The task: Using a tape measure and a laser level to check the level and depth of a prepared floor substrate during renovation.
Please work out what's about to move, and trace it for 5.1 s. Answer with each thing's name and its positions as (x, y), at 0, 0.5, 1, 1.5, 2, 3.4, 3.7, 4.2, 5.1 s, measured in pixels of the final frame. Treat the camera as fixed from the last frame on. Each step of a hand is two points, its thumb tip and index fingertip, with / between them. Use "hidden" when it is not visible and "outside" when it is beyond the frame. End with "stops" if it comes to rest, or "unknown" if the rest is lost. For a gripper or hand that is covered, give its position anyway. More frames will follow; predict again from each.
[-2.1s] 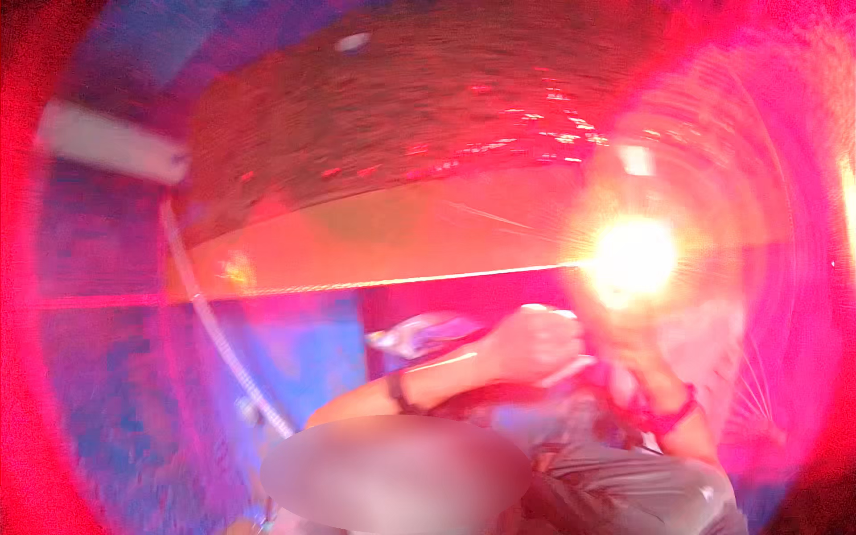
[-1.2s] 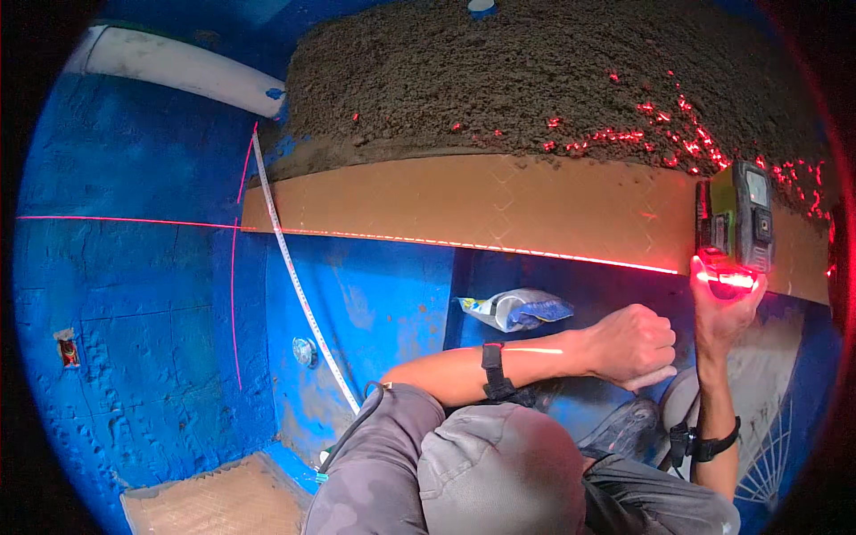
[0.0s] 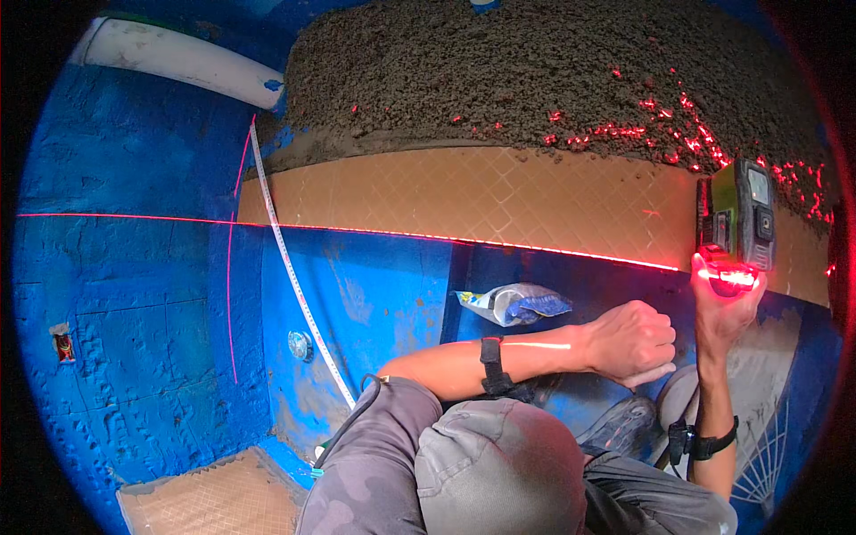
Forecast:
gray and green laser level: (736, 223) (691, 213) (709, 208) (702, 205) (719, 214) (723, 219) (723, 221) (709, 212) (714, 218)
right hand: (703, 257)/(734, 259) (654, 262)/(710, 252) (680, 265)/(741, 249) (671, 293)/(735, 284) (681, 273)/(722, 251) (688, 259)/(735, 255) (689, 257)/(737, 251) (679, 267)/(739, 252) (708, 295)/(722, 289)

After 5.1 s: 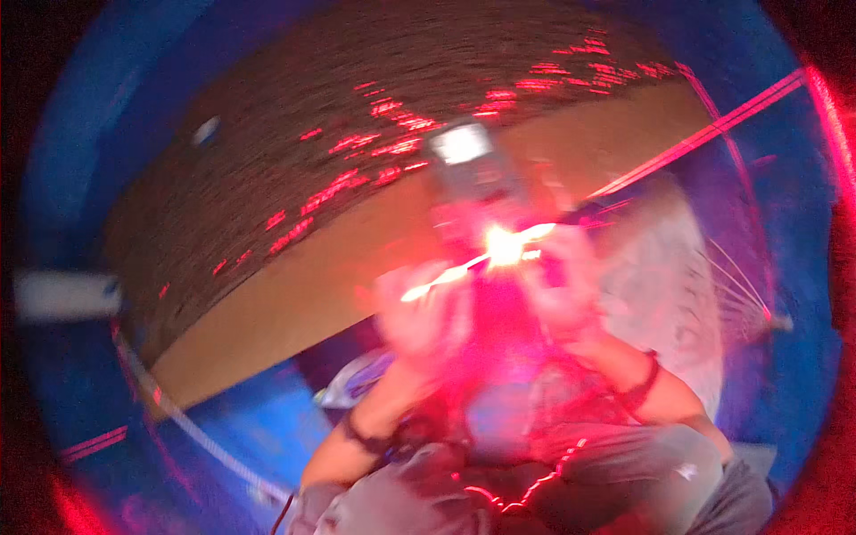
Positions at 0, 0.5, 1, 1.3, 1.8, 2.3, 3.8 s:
gray and green laser level: (479, 191) (513, 172) (516, 170) (516, 170) (516, 170) (515, 170) (475, 185)
left hand: (460, 281)/(458, 275) (505, 262)/(495, 254) (506, 260)/(497, 249) (507, 257)/(495, 246) (506, 255)/(497, 245) (507, 255)/(497, 244) (477, 257)/(479, 255)
right hand: (529, 257)/(535, 245) (557, 227)/(557, 217) (559, 226)/(557, 218) (560, 223)/(559, 220) (561, 220)/(562, 218) (563, 219)/(564, 216) (530, 234)/(537, 234)

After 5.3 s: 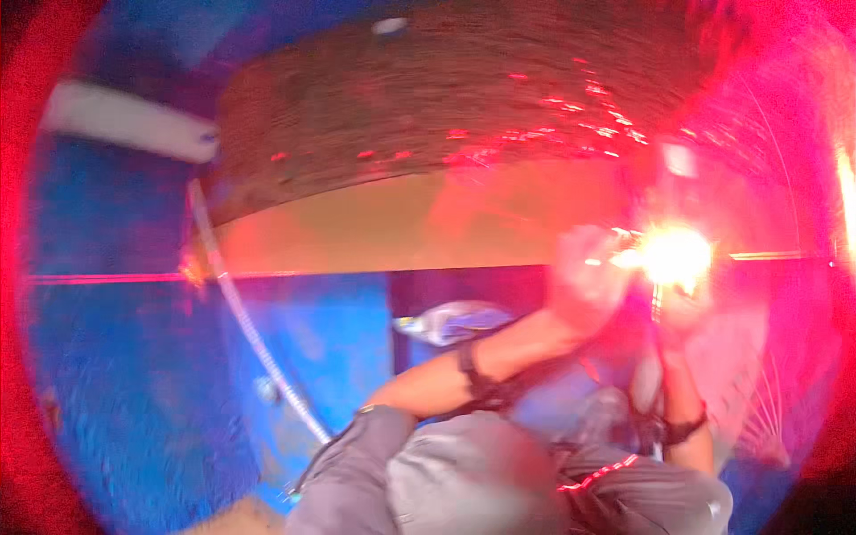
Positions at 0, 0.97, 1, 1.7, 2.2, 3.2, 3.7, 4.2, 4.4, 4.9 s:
gray and green laser level: (675, 207) (655, 196) (655, 197) (657, 201) (656, 202) (648, 203) (669, 199) stops
left hand: (628, 268)/(626, 252) (621, 260)/(625, 257) (621, 259)/(625, 256) (613, 272)/(623, 268) (622, 261)/(629, 258) (619, 266)/(615, 254) (634, 261)/(628, 254) stops

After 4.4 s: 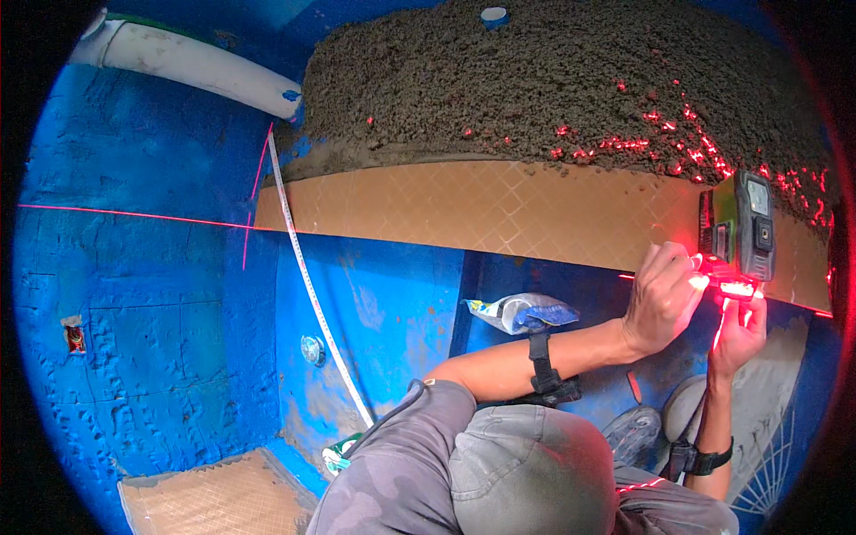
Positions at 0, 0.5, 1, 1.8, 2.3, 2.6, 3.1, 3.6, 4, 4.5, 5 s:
gray and green laser level: (738, 230) (739, 231) (738, 231) (738, 231) (742, 232) (714, 223) (711, 221) (741, 233) (740, 232) (747, 237) (727, 228)
left hand: (700, 288)/(699, 280) (699, 290)/(698, 280) (698, 291)/(697, 280) (698, 292)/(697, 281) (682, 302)/(683, 284) (676, 279)/(682, 277) (675, 279)/(683, 277) (698, 296)/(698, 280) (699, 289)/(696, 284) (692, 297)/(690, 287) (429, 281)/(428, 286)
right hand: (733, 297)/(736, 294) (733, 297)/(736, 294) (728, 298)/(735, 294) (732, 297)/(736, 293) (724, 300)/(733, 294) (711, 287)/(715, 291) (712, 288)/(717, 293) (732, 301)/(735, 296) (736, 299)/(738, 294) (744, 306)/(752, 304) (710, 314)/(705, 327)

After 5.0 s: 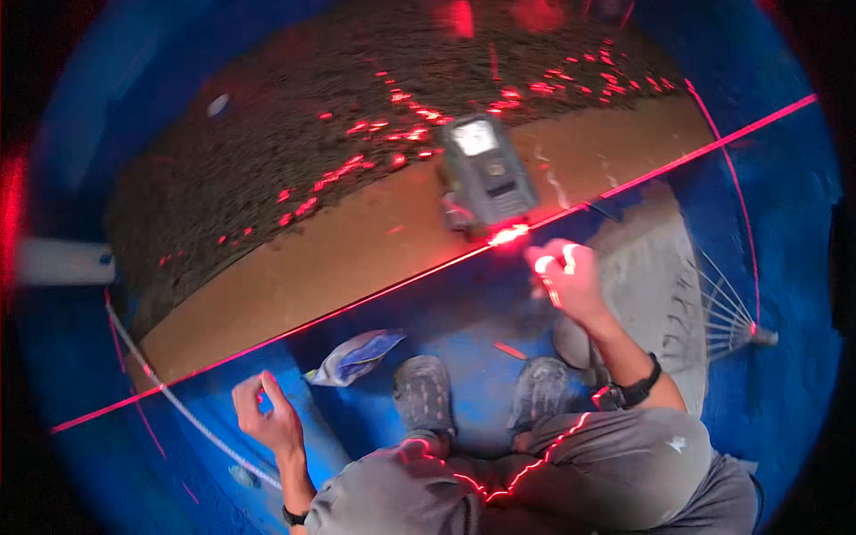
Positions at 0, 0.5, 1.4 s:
left hand: (265, 376)/(266, 381) (281, 372)/(282, 392) (270, 451)/(239, 471)
right hand: (534, 255)/(536, 268) (516, 234)/(515, 270) (567, 221)/(567, 246)

